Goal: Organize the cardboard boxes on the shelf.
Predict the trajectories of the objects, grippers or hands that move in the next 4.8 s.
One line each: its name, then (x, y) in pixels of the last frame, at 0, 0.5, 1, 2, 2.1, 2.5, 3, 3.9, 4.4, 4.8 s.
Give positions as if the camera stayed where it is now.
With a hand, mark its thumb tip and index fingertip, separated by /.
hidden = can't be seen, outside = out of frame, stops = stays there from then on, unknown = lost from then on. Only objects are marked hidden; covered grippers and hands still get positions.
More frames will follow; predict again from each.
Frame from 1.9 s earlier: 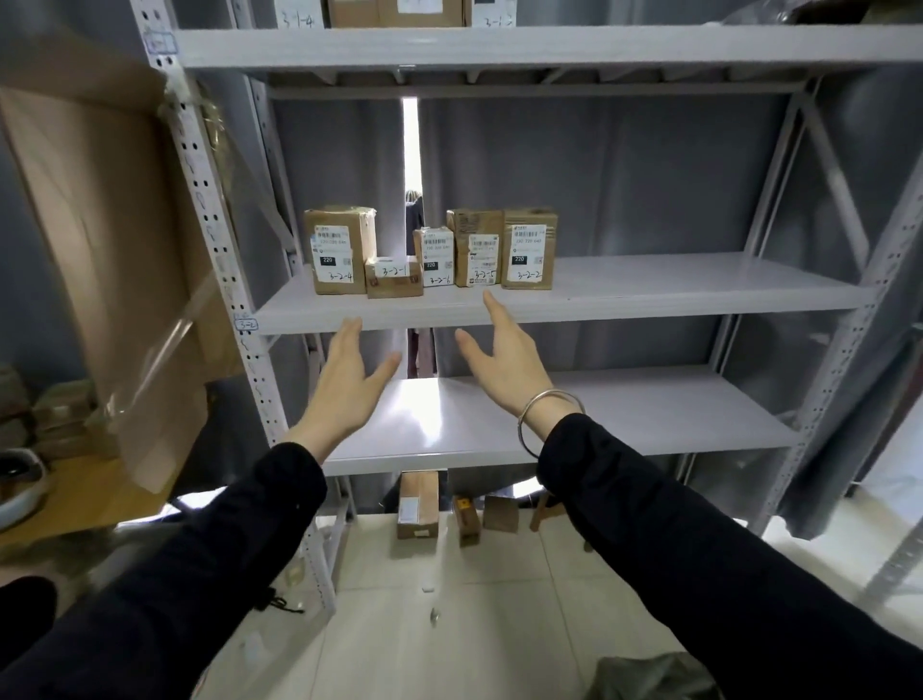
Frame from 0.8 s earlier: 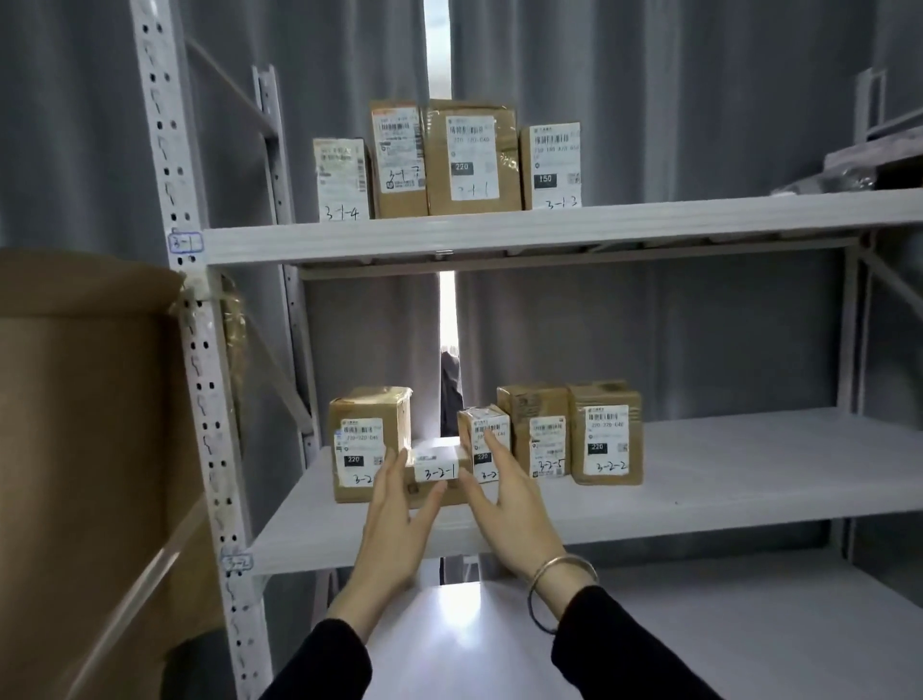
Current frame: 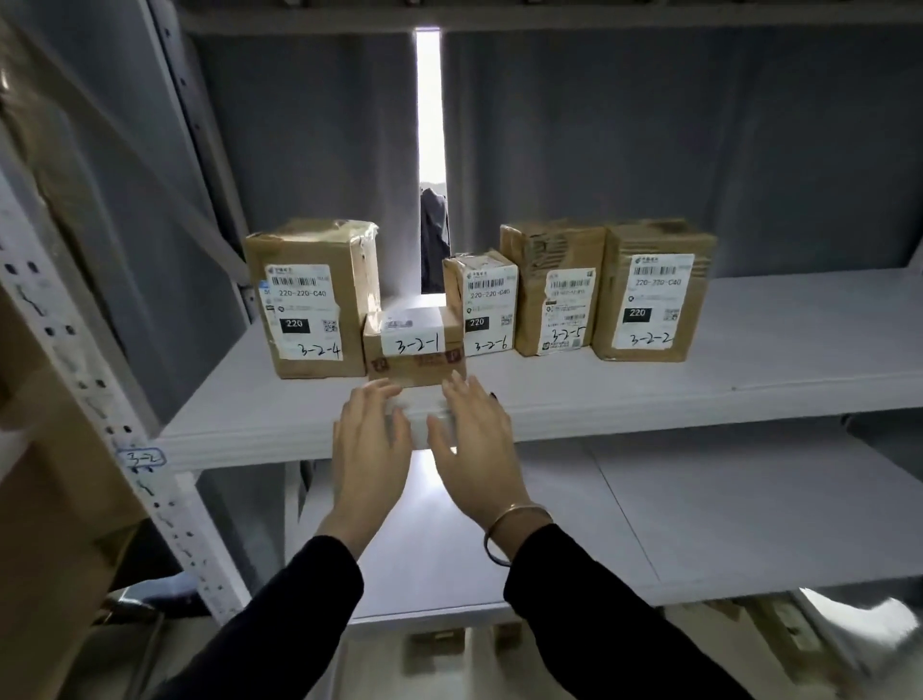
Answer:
flat cardboard box labeled 3-2-1: (414, 346) (413, 342) (414, 333) (410, 318) stops
left hand: (397, 406)/(403, 390) (391, 383)/(399, 366) (400, 377)/(401, 352) (374, 355)/(384, 350) (344, 366)/(352, 354) (322, 373)/(318, 351) (405, 362)/(409, 343) (593, 352)/(603, 333) (636, 354)/(641, 323) (632, 350)/(626, 315)
right hand: (433, 411)/(441, 381) (425, 381)/(425, 374) (419, 372)/(419, 357) (401, 344)/(396, 336) (377, 353)/(368, 344) (333, 367)/(335, 346) (410, 352)/(413, 328) (630, 344)/(626, 327) (672, 345)/(663, 317) (680, 322)/(689, 286)

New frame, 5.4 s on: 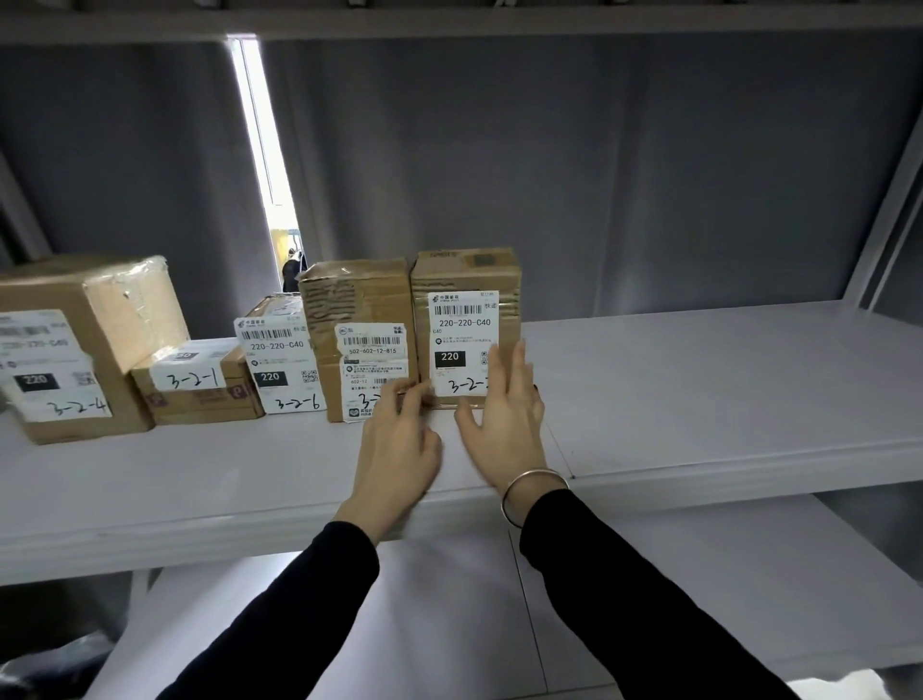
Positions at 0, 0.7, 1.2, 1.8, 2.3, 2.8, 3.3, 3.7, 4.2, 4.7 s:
left hand: (427, 432)/(425, 385) (405, 428)/(397, 382) (251, 527)/(252, 454) outside outside outside outside outside unknown
right hand: (462, 399)/(495, 341) (396, 415)/(414, 359) (236, 516)/(271, 435) outside outside outside outside unknown

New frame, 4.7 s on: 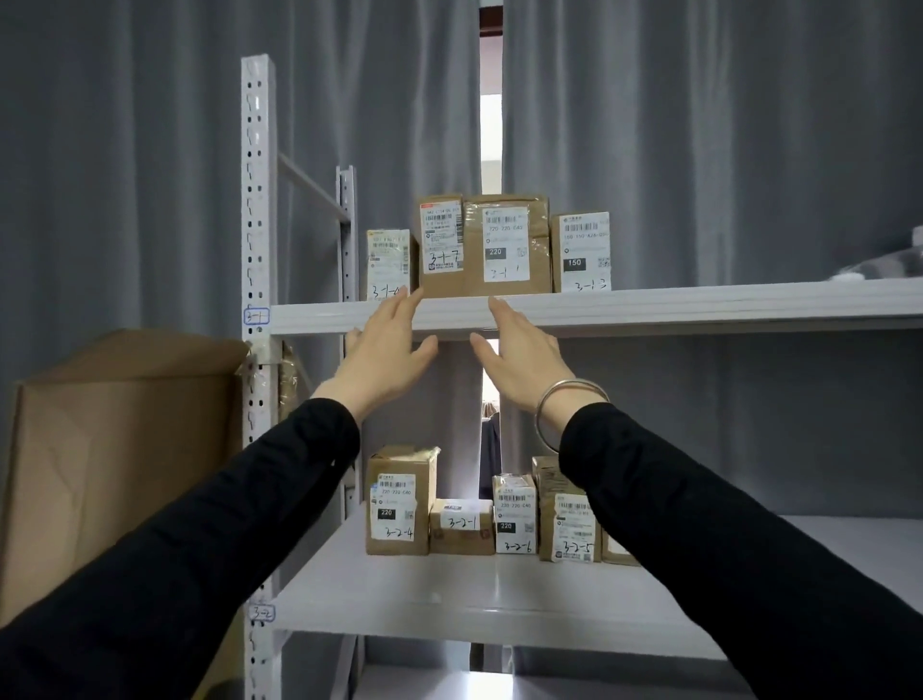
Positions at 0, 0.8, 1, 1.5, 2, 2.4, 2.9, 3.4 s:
left hand: (434, 331)/(419, 281) (384, 298)/(379, 274) (380, 281)/(379, 273) (388, 284)/(395, 289) (448, 280)/(457, 274) (487, 270)/(487, 250) (500, 278)/(489, 281) (500, 273)/(485, 295)
right hand: (474, 332)/(490, 294) (398, 293)/(407, 283) (387, 279)/(399, 272) (391, 283)/(406, 280) (449, 276)/(457, 263) (510, 270)/(515, 258) (530, 271)/(541, 289) (511, 268)/(527, 276)

